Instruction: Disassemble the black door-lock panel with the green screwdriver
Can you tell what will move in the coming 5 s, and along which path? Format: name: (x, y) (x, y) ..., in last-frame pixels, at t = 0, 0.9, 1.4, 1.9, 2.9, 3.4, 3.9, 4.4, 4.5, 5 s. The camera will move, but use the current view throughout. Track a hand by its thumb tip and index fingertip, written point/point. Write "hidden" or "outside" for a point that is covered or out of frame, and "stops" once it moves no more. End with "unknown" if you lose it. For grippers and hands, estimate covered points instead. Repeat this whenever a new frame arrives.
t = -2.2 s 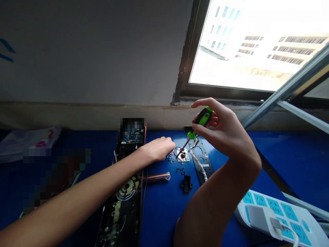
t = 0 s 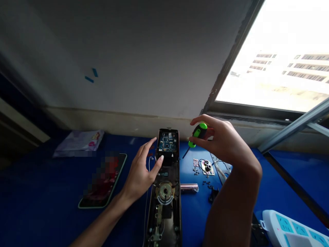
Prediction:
green and black screwdriver: (196, 138) (187, 145) (191, 151) (194, 156) (179, 181) (180, 184) stops
left hand: (161, 156)/(156, 139) (150, 152)/(151, 139) (156, 146)/(155, 134) (158, 151)/(155, 137) (154, 164)/(155, 148) (144, 159)/(147, 154) (148, 163)/(146, 172) (148, 162)/(153, 158) (149, 163)/(153, 159) (148, 163)/(153, 163)
right hand: (190, 139)/(190, 128) (184, 143)/(189, 138) (187, 147)/(194, 144) (191, 151)/(198, 150) (180, 179)/(180, 183) (179, 156)/(184, 162) (175, 162)/(181, 170) (178, 162)/(185, 175) stops

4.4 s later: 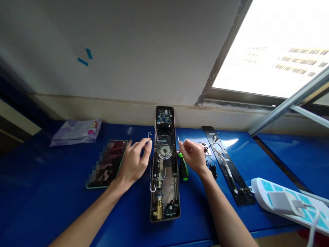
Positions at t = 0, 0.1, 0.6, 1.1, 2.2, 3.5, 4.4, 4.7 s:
green and black screwdriver: (182, 162) (182, 162) (182, 162) (182, 162) (182, 162) (207, 125) (205, 122) (204, 123)
left hand: (151, 144)/(155, 142) (152, 144)/(155, 142) (152, 144)/(155, 146) (152, 144)/(156, 145) (154, 144)/(154, 144) (162, 151)/(152, 154) (188, 138)/(191, 139) (188, 138)/(191, 139)
right hand: (179, 143)/(186, 154) (180, 143)/(187, 154) (179, 144)/(186, 155) (177, 145)/(183, 153) (179, 152)/(183, 157) (203, 126)/(207, 122) (198, 121)/(202, 119) (197, 123)/(201, 120)

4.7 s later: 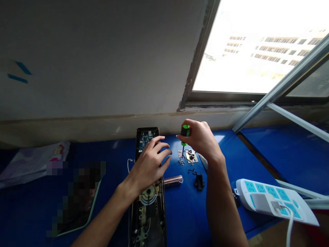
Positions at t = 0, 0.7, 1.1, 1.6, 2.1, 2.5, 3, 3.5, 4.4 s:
green and black screwdriver: (185, 137) (186, 134) (185, 127) (182, 126) (164, 124) (130, 108) (119, 104) (121, 107) (123, 113)
left hand: (170, 156)/(173, 155) (169, 157)/(171, 152) (166, 162)/(166, 154) (163, 157)/(165, 155) (159, 155)/(160, 156) (140, 139)/(142, 139) (144, 140)/(141, 133) (144, 141)/(141, 133) (145, 144)/(142, 127)
right hand: (179, 136)/(182, 133) (178, 131)/(183, 128) (178, 117)/(185, 111) (176, 119)/(186, 111) (165, 128)/(170, 95) (139, 115)/(133, 68) (131, 111)/(115, 80) (130, 113)/(117, 86) (127, 111)/(119, 99)

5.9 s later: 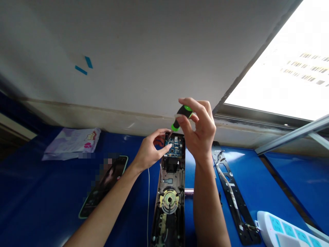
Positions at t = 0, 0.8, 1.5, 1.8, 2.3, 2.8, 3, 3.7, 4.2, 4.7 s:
green and black screwdriver: (180, 120) (179, 120) (178, 120) (179, 122) (174, 126) (197, 134) (222, 143) (225, 153) (216, 152) (232, 148)
left hand: (172, 144)/(171, 132) (173, 145)/(171, 131) (173, 144)/(171, 132) (174, 144)/(171, 132) (173, 143)/(170, 133) (175, 144)/(173, 132) (182, 150)/(179, 133) (204, 173)/(204, 172) (203, 175)/(205, 175) (197, 174)/(201, 161)
right hand: (180, 115)/(178, 102) (181, 117)/(180, 102) (179, 118)/(176, 102) (173, 122)/(177, 106) (172, 129)/(165, 114) (194, 139)/(202, 121) (218, 147)/(236, 130) (221, 152)/(223, 143) (212, 151)/(213, 143) (229, 143)/(236, 131)

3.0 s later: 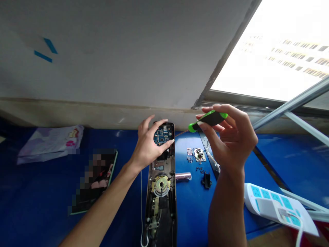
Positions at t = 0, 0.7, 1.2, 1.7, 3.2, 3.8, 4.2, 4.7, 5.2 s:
green and black screwdriver: (202, 123) (210, 135) (203, 136) (215, 129) (224, 119) (224, 119) (220, 119) (210, 112) (198, 115)
left hand: (171, 139)/(167, 121) (192, 157)/(193, 156) (192, 158)/(194, 159) (186, 158)/(189, 146) (177, 141)/(176, 141) (176, 140)/(175, 141) (176, 141)/(174, 141) (174, 140)/(171, 141) (176, 149)/(174, 142)
right hand: (200, 128)/(213, 109) (206, 135)/(208, 127) (199, 136)/(199, 128) (212, 124)/(218, 112) (229, 108)/(247, 100) (232, 107)/(249, 100) (227, 106)/(242, 92) (205, 115)/(233, 89) (193, 124)/(219, 88)

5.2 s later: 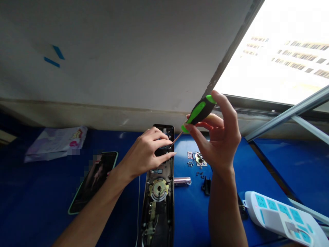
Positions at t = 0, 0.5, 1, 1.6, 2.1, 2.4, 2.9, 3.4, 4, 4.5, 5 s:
green and black screwdriver: (194, 119) (182, 121) (180, 122) (182, 125) (187, 124) (188, 124) (189, 128) (185, 122) (183, 123) (183, 122) (186, 125)
left hand: (174, 152)/(173, 145) (171, 161)/(173, 143) (169, 152)/(170, 138) (146, 158)/(138, 141) (150, 154)/(141, 137) (159, 154)/(151, 132) (166, 150)/(162, 129) (164, 142)/(161, 126) stops
right hand: (190, 128)/(214, 92) (182, 130)/(188, 102) (176, 130)/(181, 105) (178, 128)/(181, 106) (181, 124)/(187, 105) (192, 123)/(194, 101) (200, 127)/(198, 104) (196, 119)/(187, 97) (182, 121)/(183, 104) (177, 120)/(180, 106) (181, 120)/(184, 108)

